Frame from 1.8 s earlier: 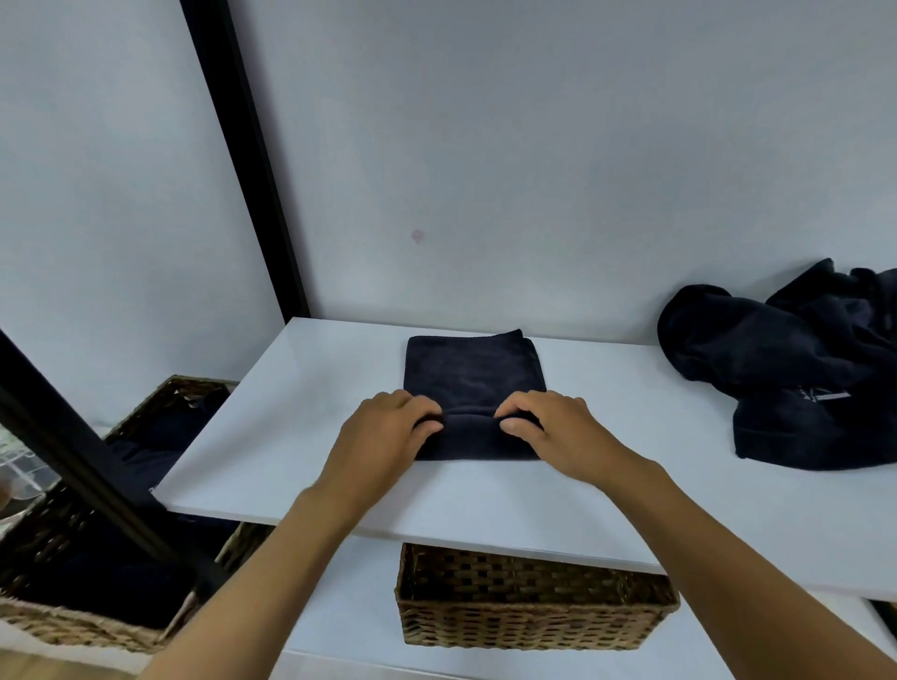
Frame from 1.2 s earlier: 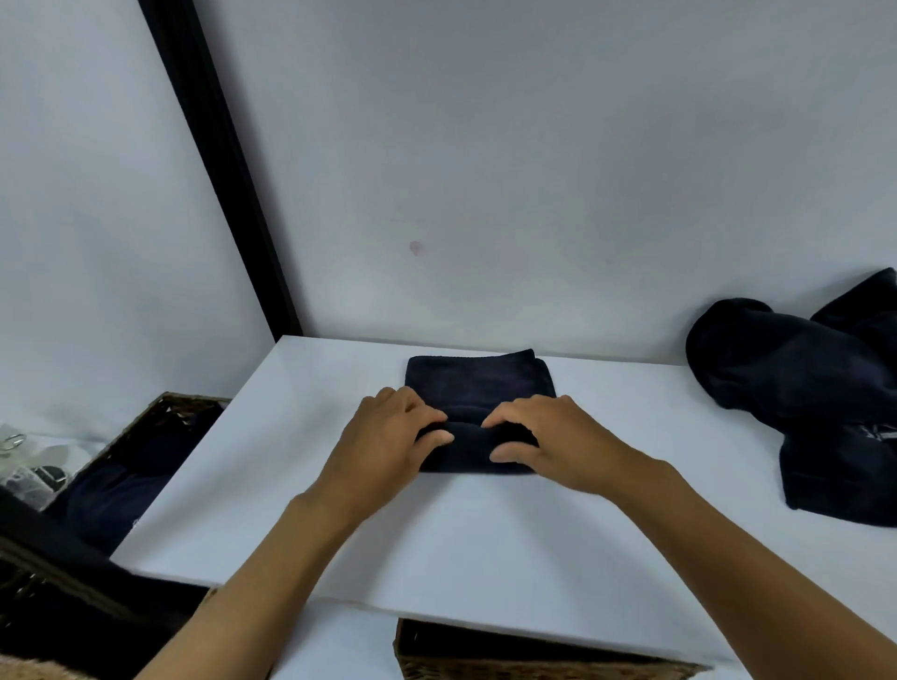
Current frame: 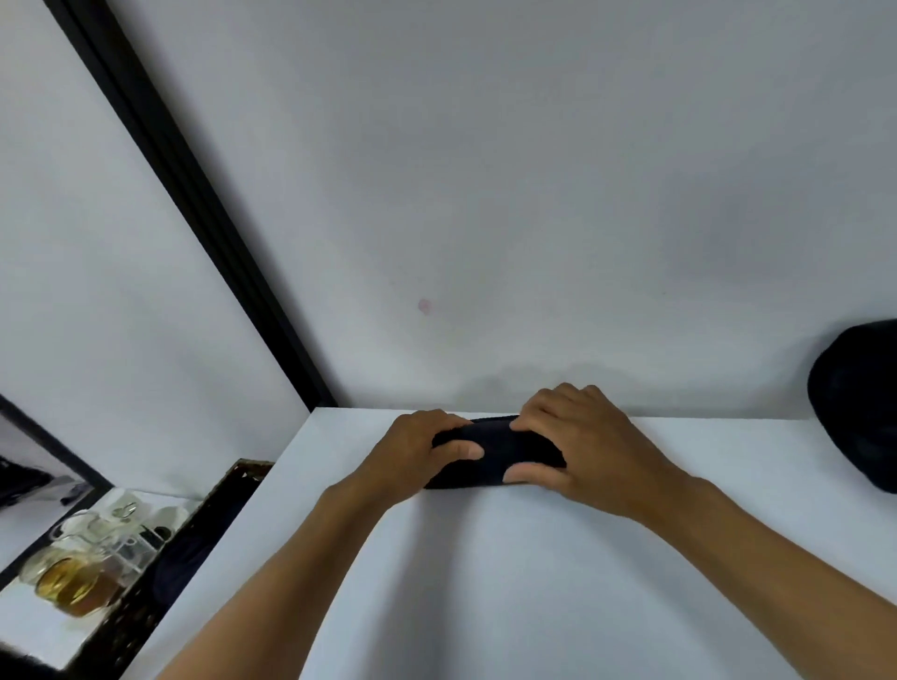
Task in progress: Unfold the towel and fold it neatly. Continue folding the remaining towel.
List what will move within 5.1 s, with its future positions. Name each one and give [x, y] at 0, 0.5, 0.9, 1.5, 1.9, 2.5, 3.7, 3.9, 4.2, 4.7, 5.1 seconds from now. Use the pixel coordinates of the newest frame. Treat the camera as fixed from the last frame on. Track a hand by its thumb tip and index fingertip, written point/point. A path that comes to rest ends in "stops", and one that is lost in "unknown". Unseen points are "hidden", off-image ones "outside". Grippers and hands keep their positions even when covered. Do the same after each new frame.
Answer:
navy towel: [493, 451] [518, 428] [514, 413] [388, 405] [362, 393] [370, 418] stops
navy towel with white logo: hidden hidden hidden hidden hidden hidden outside outside [690, 472] [680, 432] [546, 406]
left hand: [482, 441]/[482, 434] [495, 466]/[484, 413] [497, 437]/[497, 400] [347, 440]/[369, 400] [314, 451]/[339, 404] [781, 427]/[795, 409] outside outside/[879, 21] outside/[673, 123] [502, 82]/[490, 118] outside
right hand: [511, 463]/[516, 435] [521, 406]/[527, 398] [534, 441]/[531, 386] [438, 439]/[433, 397] [413, 434]/[411, 396] [801, 439]/[808, 402] outside outside [724, 86]/[730, 80] outside [713, 36]/outside

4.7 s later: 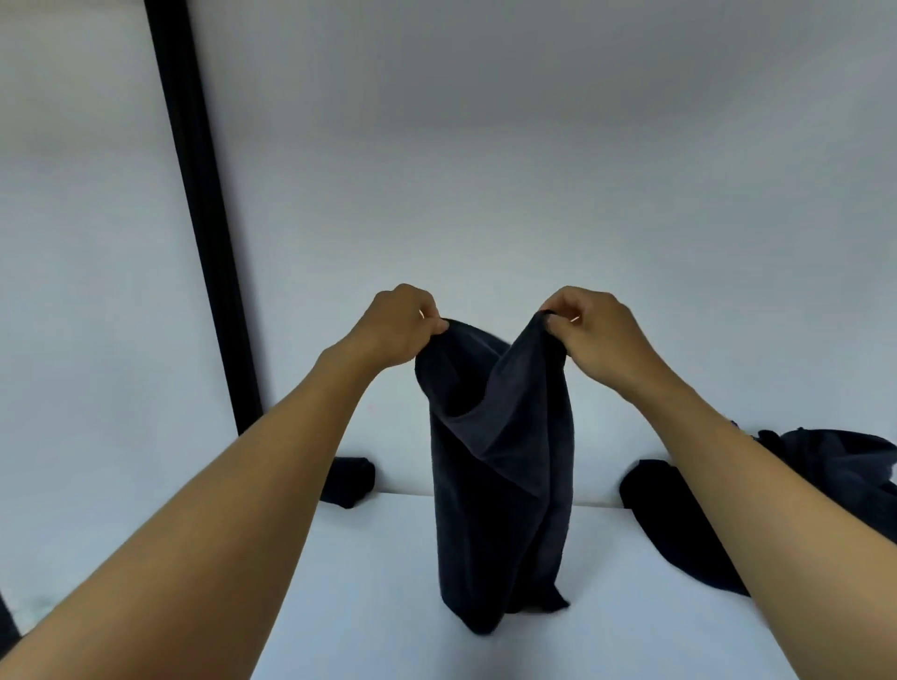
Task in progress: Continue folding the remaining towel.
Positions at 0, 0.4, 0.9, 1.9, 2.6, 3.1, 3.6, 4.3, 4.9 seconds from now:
navy towel with white logo: [499, 470] [445, 446] [510, 461] [498, 494] [484, 399] [538, 241] [543, 455] [538, 294] [572, 411]
left hand: [442, 318]/[435, 329] [491, 280]/[489, 297] [482, 258]/[480, 274] [493, 303]/[473, 299] [374, 232]/[376, 232] outside [299, 215]/[291, 217] [312, 11]/[306, 4] [259, 100]/[251, 102]
right hand: [554, 322]/[538, 325] [500, 335]/[494, 292] [517, 324]/[527, 314] [519, 401]/[514, 392] [613, 260]/[612, 264] outside [822, 181]/[828, 190] outside outside

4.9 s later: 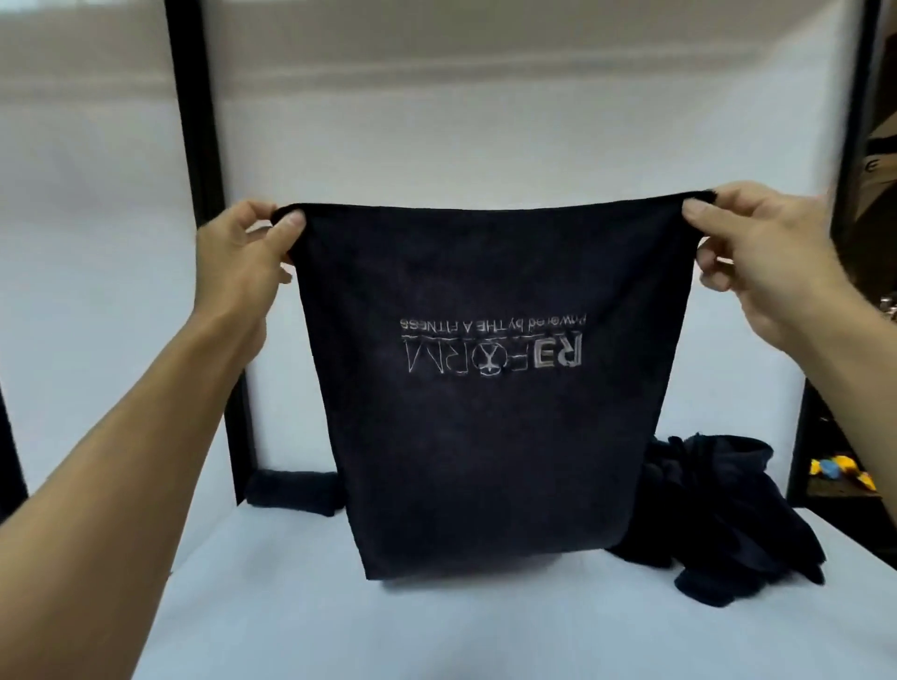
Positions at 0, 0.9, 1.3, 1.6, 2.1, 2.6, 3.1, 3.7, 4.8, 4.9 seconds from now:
navy towel with white logo: [491, 400] [495, 618] [490, 644] [493, 641] [491, 639] [489, 629] [483, 591] [443, 382] [460, 546] [465, 572]
left hand: [298, 211]/[295, 214] [389, 524]/[386, 531] [367, 525]/[365, 534] [371, 531]/[366, 539] [378, 539]/[368, 541] [383, 534]/[378, 537] [366, 478]/[366, 477] [316, 308]/[314, 303] [341, 502]/[350, 500] [348, 539]/[352, 544]
right hand: [685, 203]/[688, 212] [558, 523]/[562, 533] [562, 515]/[567, 530] [545, 509]/[551, 521] [542, 526]/[555, 529] [544, 535]/[556, 539] [546, 454]/[545, 462] [582, 295]/[580, 292] [568, 485]/[558, 476] [562, 521]/[554, 512]

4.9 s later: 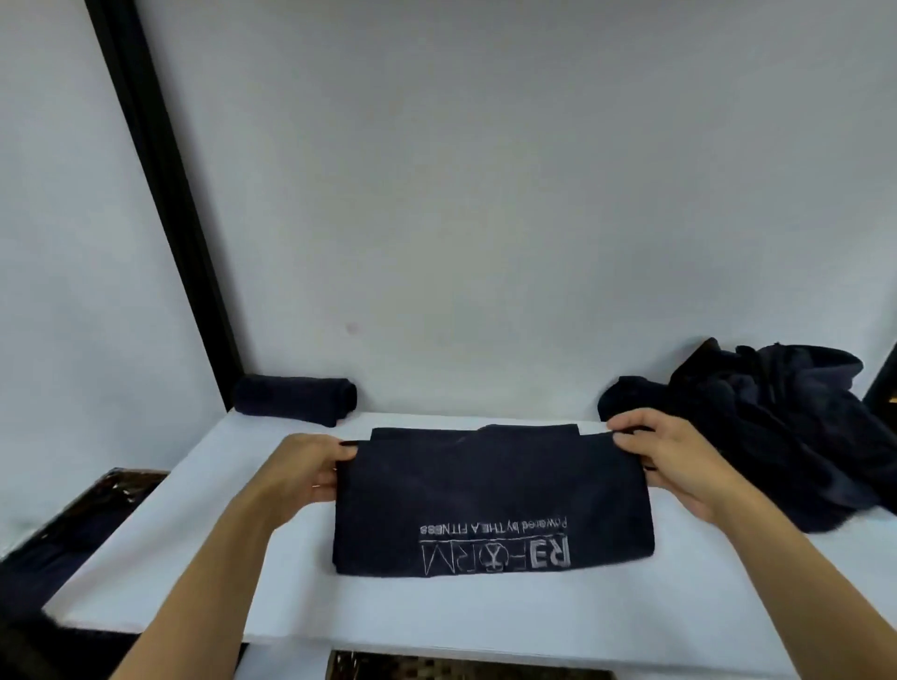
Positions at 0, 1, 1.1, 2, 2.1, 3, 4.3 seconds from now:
navy towel with white logo: [493, 501] [491, 479] [489, 479] [485, 481] [485, 480] [508, 515] [538, 525]
left hand: [353, 460]/[358, 464] [391, 439]/[376, 438] [395, 439]/[380, 431] [439, 441]/[433, 425] [443, 448]/[438, 434] [549, 599]/[526, 546] [560, 665]/[548, 637]
right hand: [614, 446]/[603, 436] [574, 421]/[579, 405] [567, 431]/[576, 412] [514, 426]/[511, 422] [518, 426]/[521, 426] [573, 515]/[586, 515] [635, 549]/[628, 528]

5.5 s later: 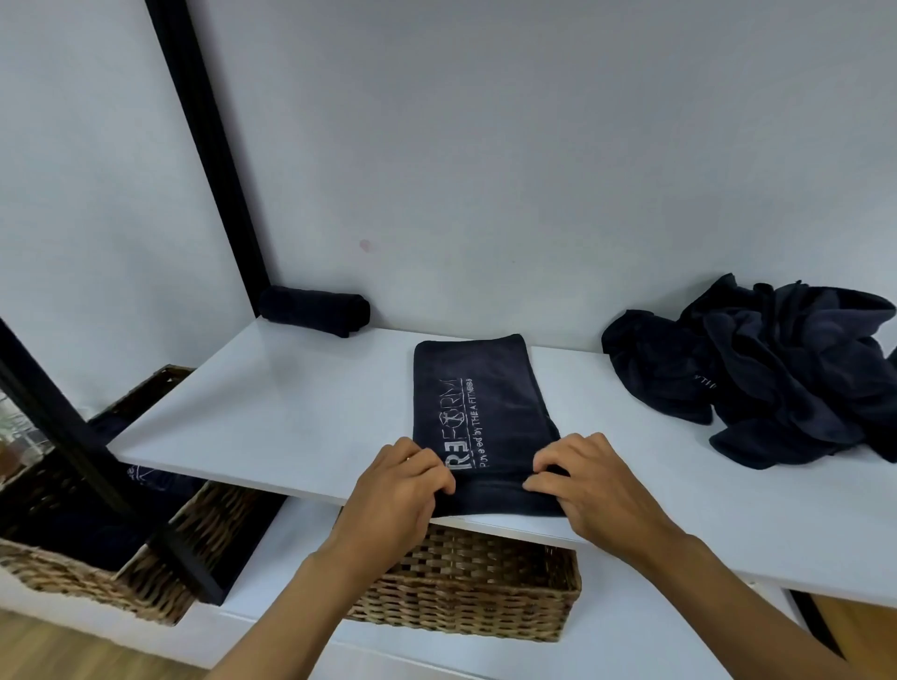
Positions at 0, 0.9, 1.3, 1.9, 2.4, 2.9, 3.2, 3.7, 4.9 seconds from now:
navy towel with white logo: [484, 428] [468, 415] [460, 412] [461, 399] [461, 386] [467, 371] [474, 366] [472, 357] [488, 329]
left hand: [434, 486]/[451, 493] [426, 451]/[439, 444] [432, 480]/[432, 455] [430, 419]/[430, 423] [442, 417]/[428, 407] [441, 398]/[435, 398] [442, 383]/[431, 373] [447, 371]/[439, 368] [464, 331]/[467, 315]
right hand: [554, 492]/[528, 485] [514, 447]/[495, 445] [511, 465]/[500, 451] [507, 417]/[500, 417] [491, 414]/[488, 405] [486, 404]/[486, 392] [487, 384]/[488, 376] [487, 380]/[492, 364] [482, 334]/[491, 329]

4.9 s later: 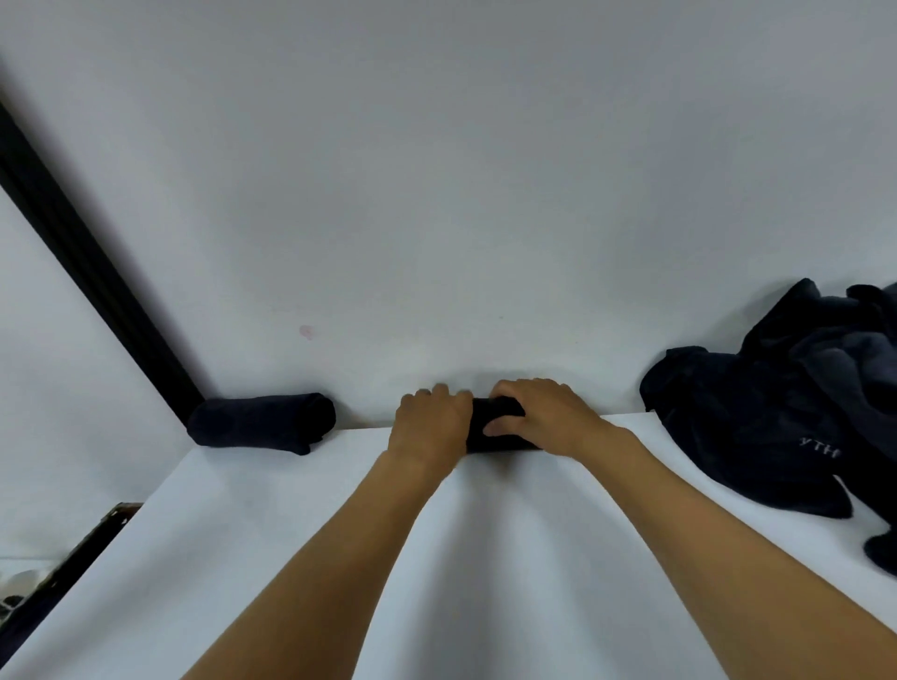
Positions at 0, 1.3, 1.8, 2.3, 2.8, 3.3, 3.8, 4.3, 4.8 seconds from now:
navy towel with white logo: [486, 423] [201, 471] [209, 456] [201, 469] hidden hidden hidden hidden hidden
navy towel: hidden hidden hidden [824, 440] outside outside outside outside [542, 562]
left hand: [456, 424]/[457, 398] [199, 478]/[216, 436] [179, 511]/[196, 460] [422, 447]/[434, 415] [866, 426]/[864, 396] outside outside outside outside
right hand: [481, 425]/[492, 411] [234, 487]/[243, 442] [266, 486]/[269, 428] [446, 465]/[456, 432] [875, 459]/[885, 428] outside outside outside outside

